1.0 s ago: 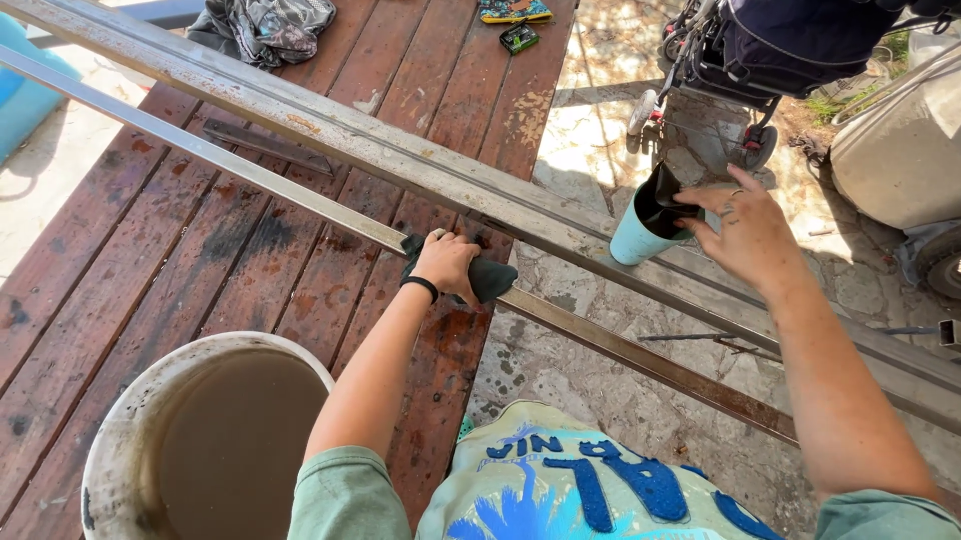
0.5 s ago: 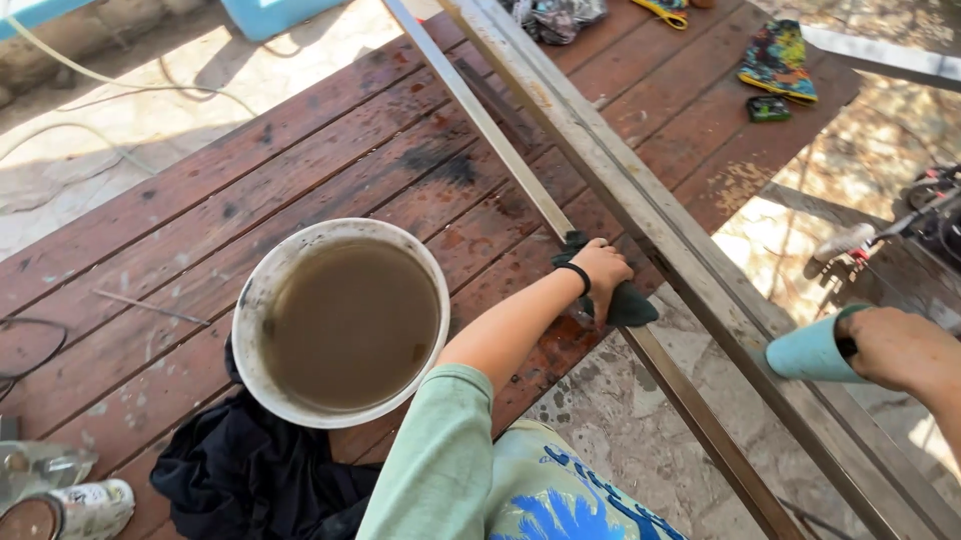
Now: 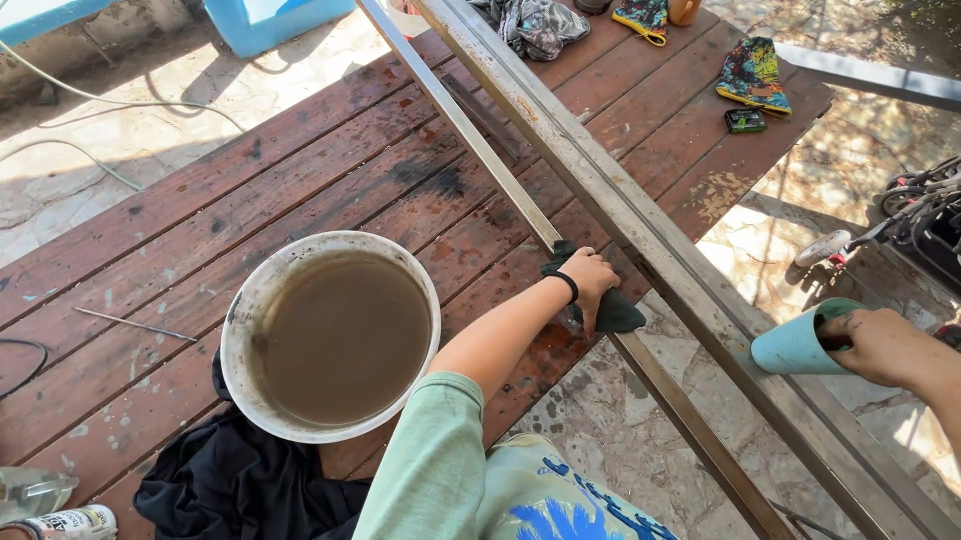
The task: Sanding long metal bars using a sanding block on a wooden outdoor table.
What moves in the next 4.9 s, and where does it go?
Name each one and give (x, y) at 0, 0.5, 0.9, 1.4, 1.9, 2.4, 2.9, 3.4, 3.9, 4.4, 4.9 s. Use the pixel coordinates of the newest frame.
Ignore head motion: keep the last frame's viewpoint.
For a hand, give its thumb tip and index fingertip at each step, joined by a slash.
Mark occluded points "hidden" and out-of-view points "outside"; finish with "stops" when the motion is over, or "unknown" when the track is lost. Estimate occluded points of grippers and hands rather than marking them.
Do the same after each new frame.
dark sandpaper sheet: (833, 333) (837, 332) (938, 334) outside (773, 517) (773, 526) (781, 522) (790, 536) (721, 457) (693, 436) (764, 528)
left hand: (592, 337)/(610, 294) (578, 331)/(600, 290) (575, 331)/(594, 288) (572, 327)/(594, 285) (574, 327)/(593, 292) (573, 329)/(593, 293) (572, 327)/(590, 290) stops
right hand: (836, 348)/(816, 335) (859, 348)/(857, 327) outside outside (697, 495)/(768, 489) (667, 494)/(754, 490) (664, 475)/(767, 483) (685, 474)/(785, 492) (637, 430)/(730, 421) (604, 428)/(687, 401) (661, 491)/(756, 499)

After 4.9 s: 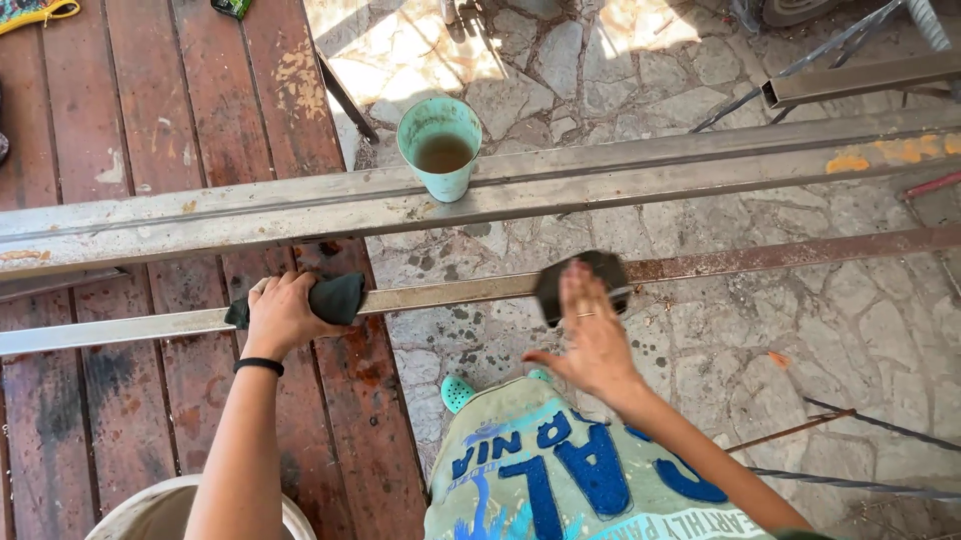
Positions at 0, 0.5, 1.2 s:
dark sandpaper sheet: (581, 287) (627, 264) (605, 281)
right hand: (517, 353)/(562, 272) (546, 321)/(600, 250) (531, 351)/(576, 268)

